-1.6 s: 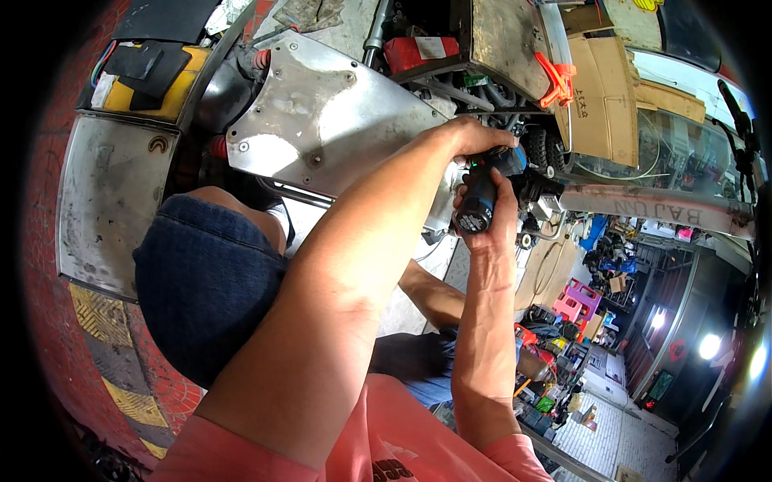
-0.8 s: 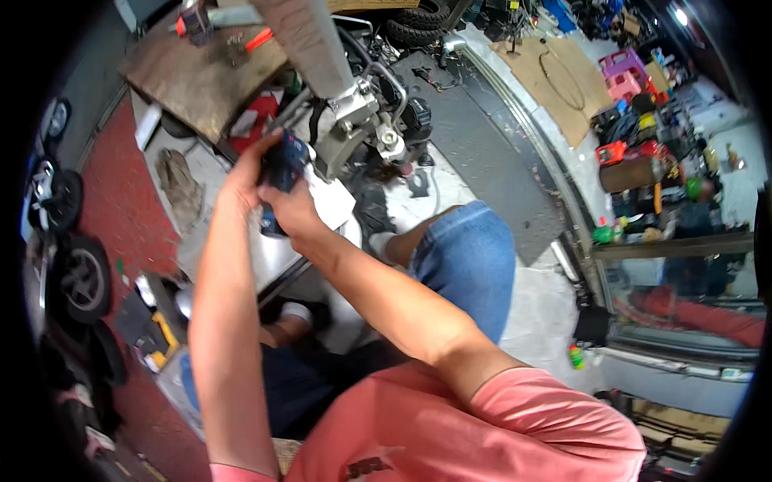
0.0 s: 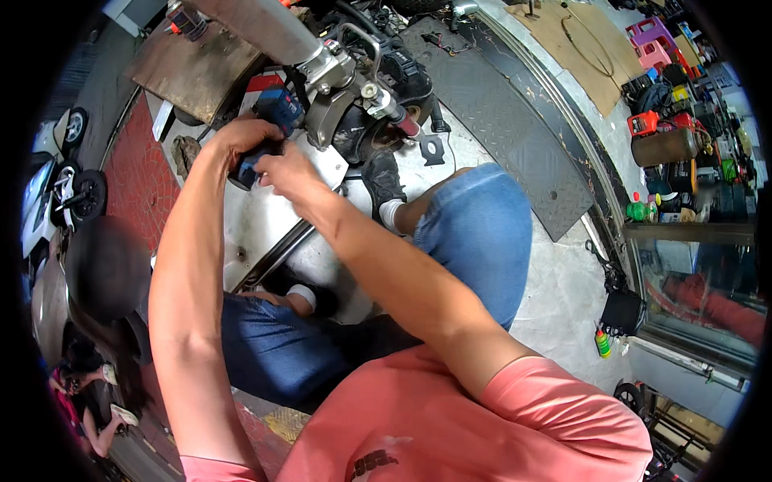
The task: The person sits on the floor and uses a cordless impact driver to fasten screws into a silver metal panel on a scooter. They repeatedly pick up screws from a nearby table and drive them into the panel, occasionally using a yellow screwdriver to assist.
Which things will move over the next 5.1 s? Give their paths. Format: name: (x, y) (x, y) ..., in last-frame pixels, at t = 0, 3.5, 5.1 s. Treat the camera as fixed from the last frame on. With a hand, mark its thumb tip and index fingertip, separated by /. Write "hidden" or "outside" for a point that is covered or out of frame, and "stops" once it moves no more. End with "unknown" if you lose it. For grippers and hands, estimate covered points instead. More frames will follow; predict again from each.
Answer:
blue cordless impact driver: (270, 120) (246, 110) (258, 193)
left hand: (279, 133)/(279, 138) (252, 135)/(240, 130) (481, 381)/(496, 371)
right hand: (263, 154)/(268, 146) outside/(270, 2) (509, 409)/(502, 385)

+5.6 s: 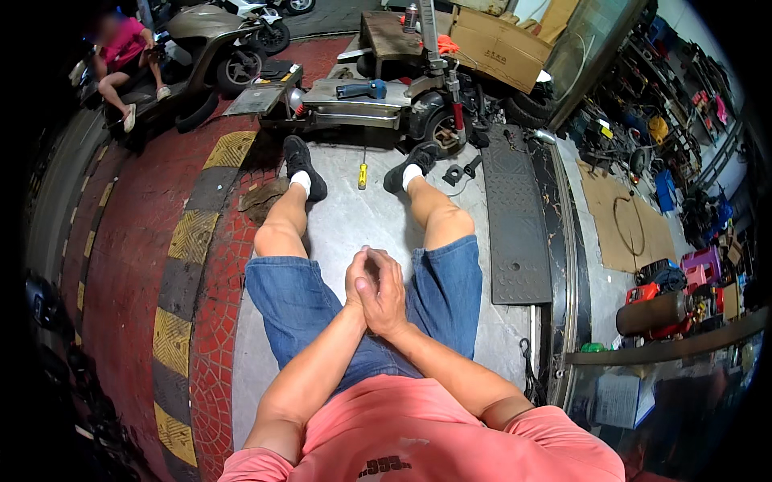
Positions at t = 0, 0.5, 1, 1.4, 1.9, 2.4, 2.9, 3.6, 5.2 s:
blue cordless impact driver: (367, 89) (367, 89) (367, 89) (367, 89) (367, 89) (367, 89) (370, 96) (437, 47) (435, 37)
left hand: (369, 247)/(386, 258) (376, 184)/(366, 183) (365, 171)/(360, 168) (374, 136)/(371, 136) (359, 107)/(355, 108) (350, 101)/(346, 104) (353, 109)/(351, 96) (399, 63)/(400, 61) (412, 42)/(414, 43)
right hand: (358, 280)/(373, 250) (374, 273)/(382, 251) (360, 177)/(358, 177) (367, 150)/(362, 157) (374, 117)/(369, 125) (381, 100)/(376, 108) (369, 101)/(367, 108) (419, 43)/(423, 53) (432, 46)/(441, 35)

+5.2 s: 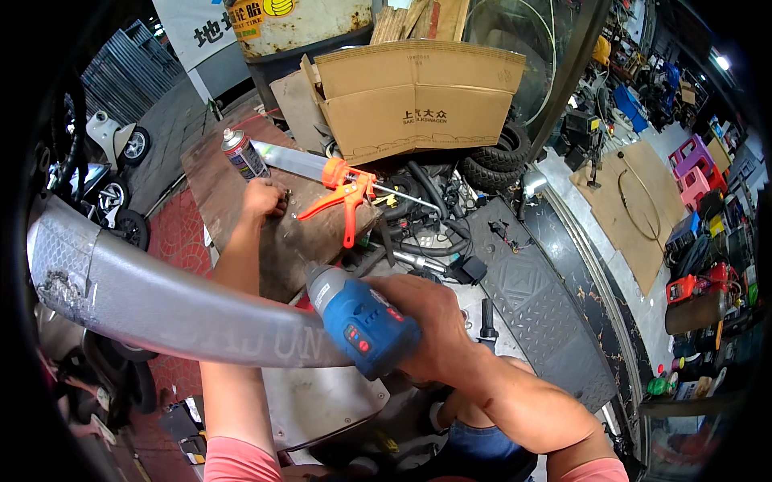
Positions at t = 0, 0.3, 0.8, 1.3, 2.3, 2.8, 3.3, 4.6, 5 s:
blue cordless impact driver: (362, 323) (359, 316) (370, 299) (363, 303) (392, 271) (391, 261) (432, 390) (321, 421) (287, 403)
handful of small metal screws: (288, 193) (281, 199) (285, 198) (289, 197) (276, 242) (263, 309) (257, 408) hidden hidden
left hand: (282, 192)/(285, 189) (275, 201)/(278, 195) (280, 236)/(279, 230) (288, 193)/(285, 188) (278, 242)/(264, 250) (263, 248)/(264, 255) (242, 386)/(254, 387) (265, 421)/(275, 421) (260, 414)/(267, 414)
right hand: (371, 341)/(361, 285) (372, 333)/(364, 285) (372, 322)/(368, 282) (370, 325)/(365, 279) (399, 294)/(401, 271) (401, 281)/(402, 256) (356, 415)/(350, 396) (331, 450)/(323, 434) (305, 433)/(294, 423)

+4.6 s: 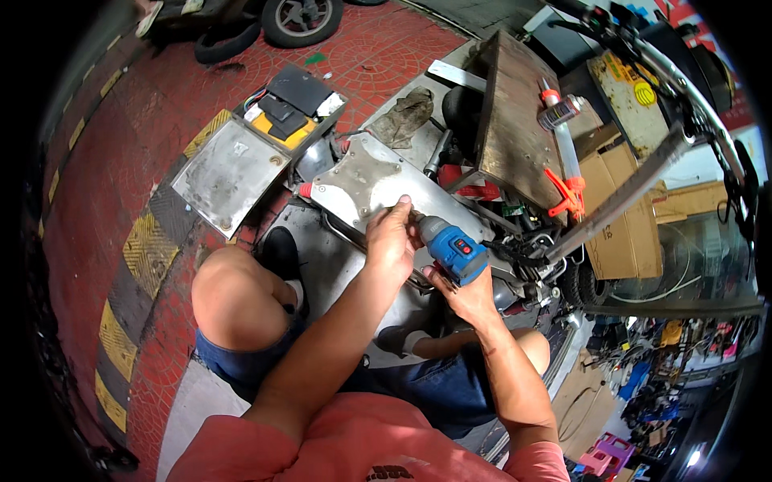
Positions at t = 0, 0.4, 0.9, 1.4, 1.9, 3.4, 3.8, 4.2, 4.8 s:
blue cordless impact driver: (451, 249) (431, 209) (383, 169) (378, 155) (376, 155) (381, 156) stops
left hand: (406, 195)/(409, 204) (379, 182)/(385, 190) (348, 181)/(349, 176) (352, 176)/(355, 173) (355, 173)/(358, 169) (357, 176)/(359, 183) (356, 173)/(359, 178) (358, 175)/(361, 178) (369, 177)/(368, 174)
right hand: (427, 272)/(437, 257) (413, 238)/(414, 224) (378, 198)/(375, 192) (381, 185)/(384, 182) (386, 178)/(389, 177) (393, 178)/(391, 168) (394, 176)/(402, 164) (397, 175)/(403, 161) (383, 178)/(390, 164)

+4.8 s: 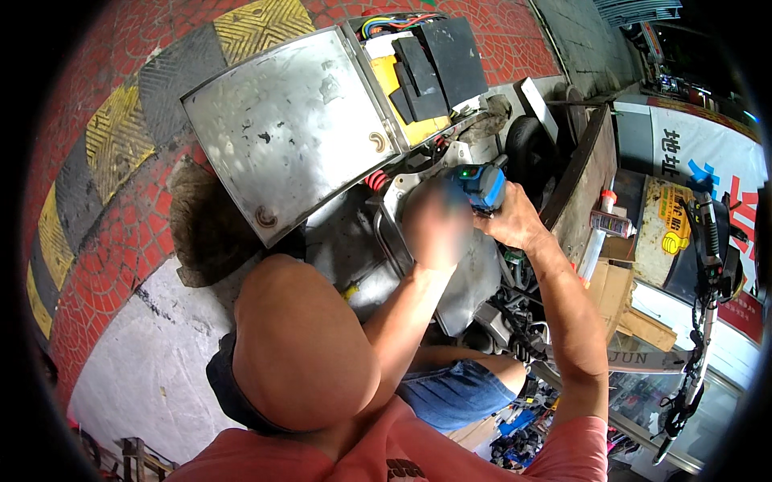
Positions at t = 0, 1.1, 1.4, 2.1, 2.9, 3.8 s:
blue cordless impact driver: (476, 188) (475, 187) (518, 200) (518, 279) (513, 270) (507, 239)
left hand: (448, 201)/(447, 196) (439, 192)/(444, 194) (459, 194)/(464, 192) (480, 212)/(484, 202) (475, 202)/(478, 193) (458, 184)/(473, 184)
right hand: (465, 217)/(474, 199) (474, 216)/(480, 206) (496, 227)/(498, 217) (485, 294)/(491, 283) (485, 282)/(497, 269) (482, 256)/(491, 244)

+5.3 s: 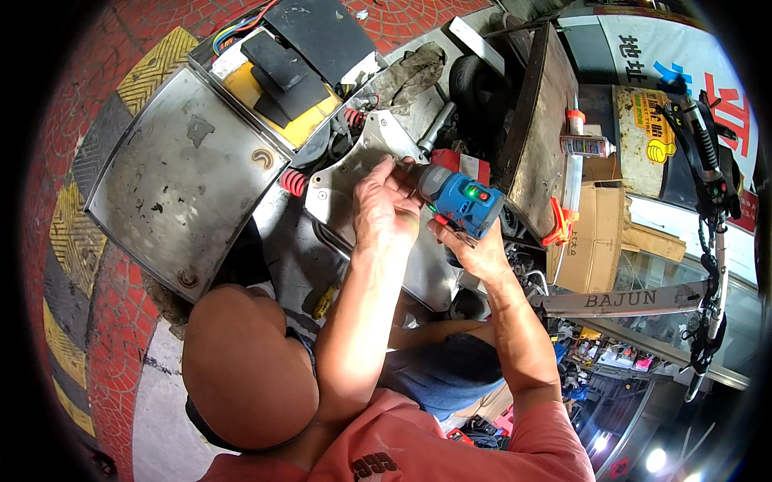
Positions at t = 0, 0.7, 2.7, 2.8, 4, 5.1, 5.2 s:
blue cordless impact driver: (460, 201) (440, 167) (418, 131) (419, 132) (433, 121) stops
left hand: (384, 155)/(399, 154) (370, 154)/(379, 148) (385, 162)/(388, 156) (385, 162)/(388, 156) (442, 135)/(411, 103) stops
right hand: (432, 228)/(440, 209) (424, 197)/(423, 178) (413, 166)/(413, 157) (413, 167)/(414, 157) (423, 159)/(421, 138) stops

